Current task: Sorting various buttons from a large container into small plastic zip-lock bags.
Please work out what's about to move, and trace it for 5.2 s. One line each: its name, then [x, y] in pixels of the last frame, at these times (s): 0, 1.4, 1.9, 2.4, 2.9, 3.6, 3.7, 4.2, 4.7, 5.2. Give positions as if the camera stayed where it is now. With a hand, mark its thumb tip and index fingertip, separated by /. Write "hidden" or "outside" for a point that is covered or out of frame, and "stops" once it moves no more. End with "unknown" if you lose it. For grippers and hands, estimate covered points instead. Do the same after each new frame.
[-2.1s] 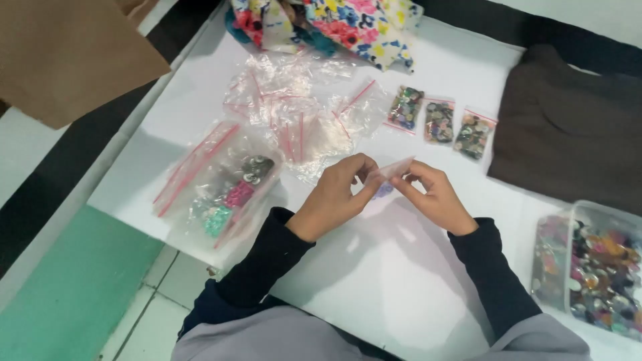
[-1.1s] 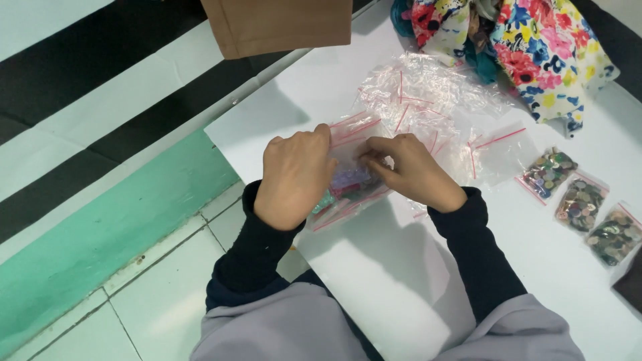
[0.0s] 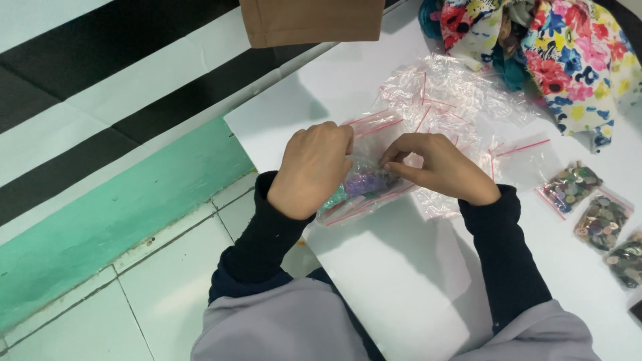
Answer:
left hand: [338, 165]/[341, 157] [327, 144]/[330, 140] [419, 195]/[413, 173] [490, 263]/[490, 251] outside outside outside outside outside outside
right hand: [384, 168]/[381, 159] [362, 172]/[368, 187] [434, 166]/[425, 161] [519, 258]/[513, 253] outside outside outside outside outside outside

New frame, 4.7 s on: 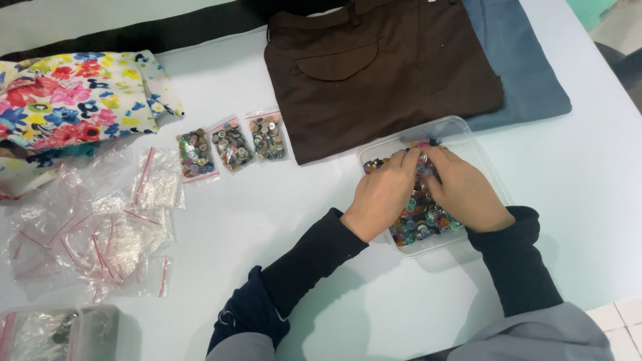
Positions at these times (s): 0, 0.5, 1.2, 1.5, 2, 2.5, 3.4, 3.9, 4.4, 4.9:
left hand: [407, 171]/[413, 151] [411, 181]/[415, 154] [405, 181]/[408, 172] [403, 189]/[403, 184] [403, 194]/[397, 201] [407, 190]/[401, 189] [410, 193]/[409, 182] [400, 194]/[400, 183] [395, 182]/[398, 175] [396, 180]/[399, 178]
right hand: [427, 175]/[421, 154] [428, 173]/[423, 148] [442, 164]/[430, 154] [419, 188]/[415, 175] [415, 183]/[418, 180] [424, 171]/[419, 170] [426, 181]/[416, 159] [420, 198]/[410, 179] [418, 195]/[415, 185] [419, 192]/[413, 185]

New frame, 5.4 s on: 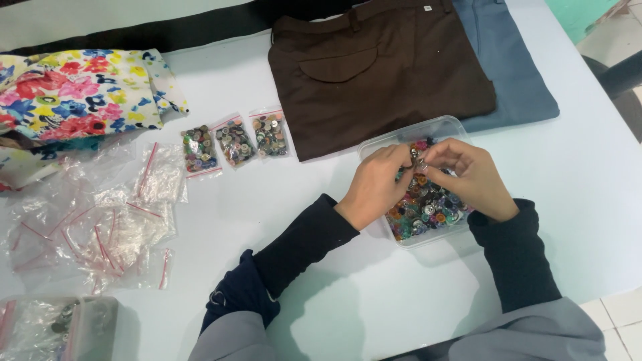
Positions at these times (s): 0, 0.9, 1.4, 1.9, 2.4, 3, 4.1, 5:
pale green button: hidden hidden hidden [405, 167] [383, 183] [302, 211] hidden [309, 199]
pale green button: hidden hidden hidden hidden hidden [323, 250] [333, 211] [332, 192]
left hand: [408, 170]/[407, 166] [416, 165]/[421, 147] [407, 160]/[411, 150] [410, 171]/[408, 161] [383, 190]/[386, 180] [302, 219]/[303, 209] [311, 222]/[310, 218] [306, 210]/[307, 205]
right hand: [423, 173]/[424, 159] [413, 177]/[414, 163] [390, 214]/[391, 199] [398, 210]/[399, 204] [399, 205]/[397, 196] [323, 258]/[318, 253] [328, 216]/[334, 212] [329, 218]/[327, 197]

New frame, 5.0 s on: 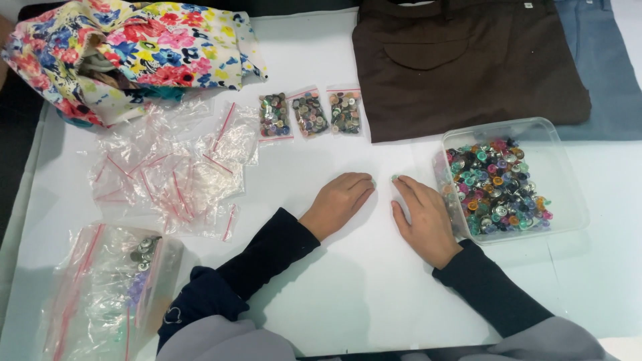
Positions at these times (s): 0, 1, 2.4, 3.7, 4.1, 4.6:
left hand: [370, 191]/[371, 187] [375, 190]/[377, 182] [449, 187]/[450, 192] [476, 168]/[482, 158] [480, 165]/[489, 162] [438, 164]/[447, 153]
right hand: [392, 203]/[393, 182] [392, 204]/[394, 183] [461, 211]/[461, 200] [455, 213]/[452, 199] [457, 210]/[454, 202] [494, 176]/[494, 162]

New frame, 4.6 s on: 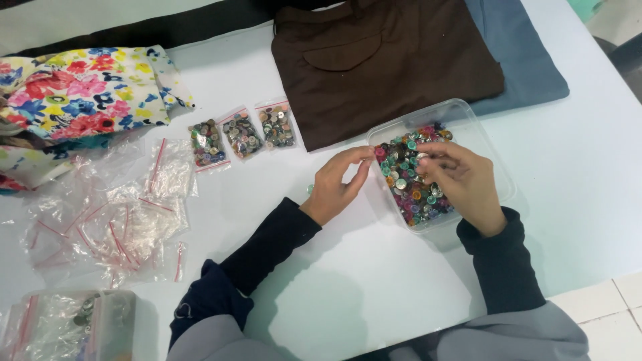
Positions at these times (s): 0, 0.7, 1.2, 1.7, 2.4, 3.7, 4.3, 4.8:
pale green button: hidden [297, 182] [286, 190] hidden hidden [268, 203] stops
pale green button: [422, 158] [385, 179] [302, 198] [298, 194] [293, 190] stops
left hand: [368, 163]/[372, 152] [299, 190]/[298, 180] [287, 203]/[284, 198] [277, 205]/[276, 195] [274, 205]/[273, 197] [399, 177]/[395, 175] [398, 173]/[394, 175] [407, 154]/[403, 152]
right hand: [423, 165]/[420, 151] [383, 189]/[385, 182] [301, 205]/[302, 202] [288, 201]/[291, 195] [292, 196]/[294, 192] [407, 192]/[410, 182] [406, 187]/[409, 183] [418, 152]/[420, 146]

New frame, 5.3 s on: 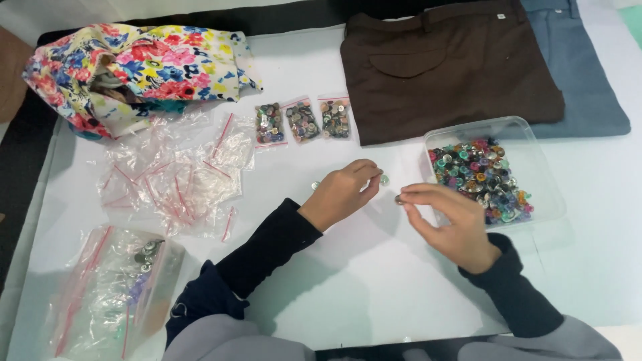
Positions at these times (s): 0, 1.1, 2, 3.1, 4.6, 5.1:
pale green button: [399, 200] [384, 188] hidden hidden [388, 188] hidden
left hand: [375, 181]/[379, 173] [358, 202]/[364, 195] [387, 178]/[386, 170] [437, 172]/[430, 178] [377, 179]/[384, 173] [311, 213]/[310, 207]
right hand: [400, 207]/[398, 198] [380, 201]/[383, 193] [393, 214]/[393, 205] [442, 203]/[443, 199] [457, 186]/[451, 175] [339, 216]/[339, 211]

